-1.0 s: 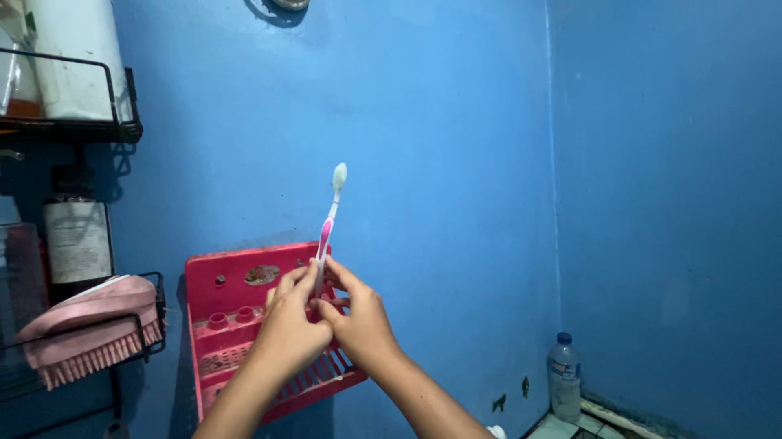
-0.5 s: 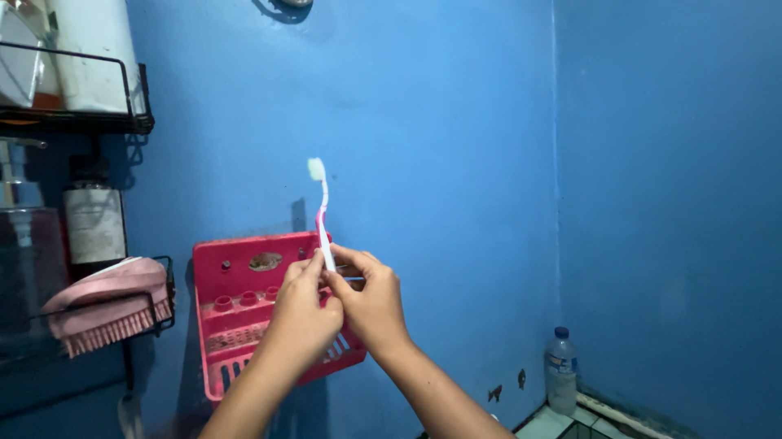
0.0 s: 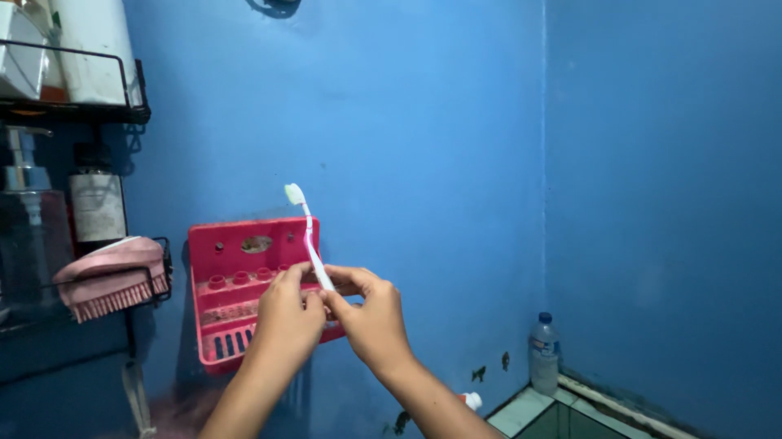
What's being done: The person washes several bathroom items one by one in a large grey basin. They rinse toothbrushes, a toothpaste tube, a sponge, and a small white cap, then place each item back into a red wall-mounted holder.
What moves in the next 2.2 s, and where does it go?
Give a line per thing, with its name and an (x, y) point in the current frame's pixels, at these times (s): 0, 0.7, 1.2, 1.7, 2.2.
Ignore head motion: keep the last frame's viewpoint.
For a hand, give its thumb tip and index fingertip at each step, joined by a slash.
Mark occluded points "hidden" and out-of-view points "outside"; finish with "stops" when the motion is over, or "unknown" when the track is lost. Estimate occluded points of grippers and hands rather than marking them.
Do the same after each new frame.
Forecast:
pink and white toothbrush: (310, 248) (339, 311) (368, 358) (400, 405) outside
left hand: (312, 292)/(312, 267) (361, 342)/(355, 338) (389, 383)/(385, 380) (423, 430)/(418, 426) outside
right hand: (324, 290)/(324, 268) (366, 351)/(365, 336) (399, 394)/(396, 384) outside/(437, 431) outside

